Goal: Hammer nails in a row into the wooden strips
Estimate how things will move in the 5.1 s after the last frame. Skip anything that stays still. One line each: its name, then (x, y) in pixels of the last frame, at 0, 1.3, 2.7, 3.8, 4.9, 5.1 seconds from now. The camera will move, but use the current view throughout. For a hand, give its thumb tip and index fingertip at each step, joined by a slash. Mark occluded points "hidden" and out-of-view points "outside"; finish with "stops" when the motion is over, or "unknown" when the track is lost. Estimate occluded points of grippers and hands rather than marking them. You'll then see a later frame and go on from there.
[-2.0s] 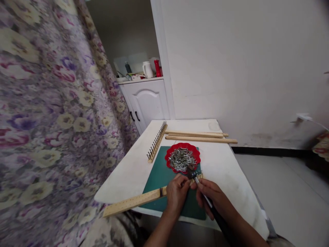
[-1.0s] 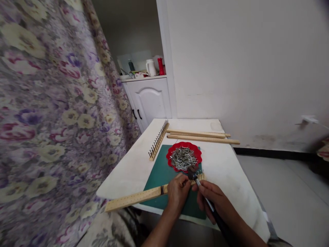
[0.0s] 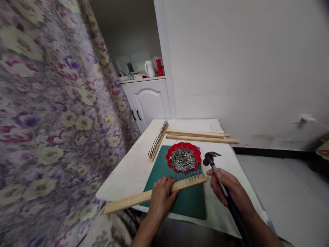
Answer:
claw hammer with black handle: (222, 187) (213, 187) (213, 192) (202, 196) (201, 196) (204, 192)
left hand: (176, 189)/(177, 182) (177, 162)/(178, 164) (184, 177)/(185, 179) (187, 179)/(189, 181) (186, 180)/(189, 181) (182, 179)/(185, 178)
right hand: (216, 170)/(210, 175) (208, 171)/(202, 175) (206, 173)/(201, 176) (194, 180)/(190, 185) (194, 181)/(190, 186) (199, 176)/(194, 180)

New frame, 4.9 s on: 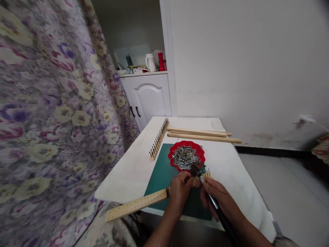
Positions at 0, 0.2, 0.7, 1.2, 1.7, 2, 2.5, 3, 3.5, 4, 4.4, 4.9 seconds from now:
claw hammer with black handle: (211, 198) (214, 193) (215, 191) (214, 189) (213, 191) (211, 196) (213, 196) (221, 192) (219, 195) (220, 197) (215, 203) (214, 202)
steel nail: hidden hidden hidden hidden (188, 167) (193, 175) (195, 178) (191, 180) (193, 180) stops
left hand: (191, 179)/(193, 181) (187, 178)/(190, 178) (186, 167)/(190, 169) (186, 165)/(188, 167) (189, 168)/(189, 167) (193, 175)/(191, 173) (196, 183)/(196, 184) (191, 180)/(191, 181) (194, 180)/(195, 181) (193, 180)/(196, 182) (193, 181)/(195, 185) (193, 181)/(195, 185)
right hand: (203, 182)/(198, 186) (208, 176)/(202, 180) (209, 173)/(203, 178) (207, 171)/(203, 176) (202, 173)/(202, 175) (198, 177)/(200, 175) (200, 177)/(201, 174) (211, 171)/(209, 174) (210, 175)/(209, 181) (209, 180)/(207, 186) (204, 187)/(202, 193) (203, 187)/(200, 191)

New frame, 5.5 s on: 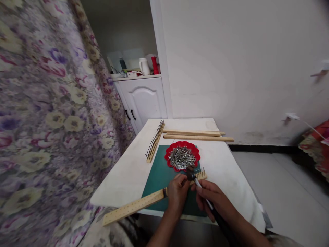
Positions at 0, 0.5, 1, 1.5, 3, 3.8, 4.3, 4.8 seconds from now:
claw hammer with black handle: (207, 200) (207, 197) (210, 189) (208, 189) (210, 190) (206, 194) (203, 195) (202, 196)
left hand: (188, 181)/(190, 185) (188, 181)/(190, 186) (174, 163)/(175, 164) (176, 161)/(176, 161) (185, 176)/(185, 179) (185, 178)/(186, 181) stops
right hand: (197, 186)/(196, 191) (198, 183)/(195, 187) (200, 174)/(198, 178) (197, 174)/(197, 179) (200, 175)/(199, 180) (196, 180)/(195, 185) (192, 182)/(190, 186) (192, 182)/(190, 187)

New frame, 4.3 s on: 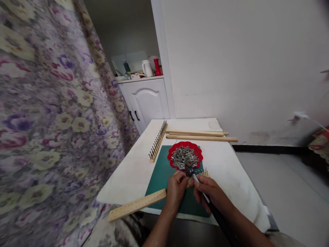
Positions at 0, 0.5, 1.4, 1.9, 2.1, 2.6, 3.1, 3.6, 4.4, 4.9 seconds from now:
claw hammer with black handle: (205, 195) (203, 196) (204, 195) (213, 189) (215, 188) (214, 188) (214, 187) (216, 185) (210, 189) (208, 191)
steel nail: hidden hidden hidden hidden hidden hidden hidden hidden (176, 167) (190, 175)
left hand: (187, 178)/(188, 183) (187, 179)/(188, 183) (187, 180)/(188, 184) (187, 180)/(189, 180) (187, 180)/(189, 180) (186, 180)/(188, 182) (187, 179)/(189, 183) (179, 162)/(181, 161) (177, 164)/(176, 166) (190, 175)/(189, 175)
right hand: (193, 181)/(192, 185) (193, 182)/(192, 186) (193, 182)/(192, 186) (205, 173)/(200, 176) (206, 172)/(201, 175) (205, 172)/(200, 176) (205, 171)/(200, 174) (206, 169)/(202, 174) (199, 175)/(199, 176) (195, 180)/(197, 174)

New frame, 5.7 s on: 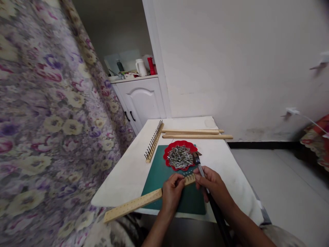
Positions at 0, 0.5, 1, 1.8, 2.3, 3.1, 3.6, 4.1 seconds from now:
claw hammer with black handle: (207, 188) (203, 193) (200, 196) (206, 195) (200, 198) (217, 182) (211, 180) (208, 179)
left hand: (184, 179)/(185, 182) (185, 180)/(186, 183) (184, 181)/(185, 185) (184, 182)/(185, 184) (184, 182)/(185, 187) (173, 192)/(174, 184) (173, 182)/(175, 177) (177, 160)/(176, 163)
right hand: (195, 174)/(196, 174) (194, 177)/(191, 183) (189, 183)/(187, 188) (195, 179)/(191, 184) (190, 184)/(187, 188) (209, 165)/(203, 169) (204, 164)/(199, 168) (201, 164)/(197, 170)

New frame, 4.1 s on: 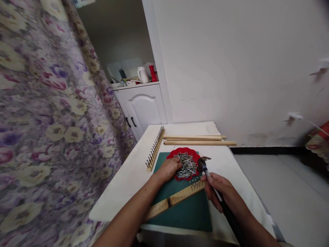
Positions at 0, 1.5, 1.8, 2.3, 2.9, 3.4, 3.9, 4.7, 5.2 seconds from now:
claw hammer with black handle: (216, 192) (214, 200) (213, 201) (213, 202) (205, 207) (205, 205) (212, 201) (214, 226) (201, 205)
left hand: (181, 168)/(180, 172) (185, 189)/(185, 189) (187, 185)/(188, 188) (187, 186)/(190, 188) (187, 187)/(189, 192) (187, 188)/(189, 192) (188, 188)/(190, 188) (188, 188)/(189, 188) (188, 188)/(189, 191)
right hand: (208, 175)/(203, 181) (203, 180)/(202, 185) (202, 183)/(202, 187) (201, 184)/(202, 189) (193, 190)/(192, 196) (194, 190)/(193, 197) (202, 184)/(197, 188) (209, 205)/(203, 208) (192, 189)/(190, 195)

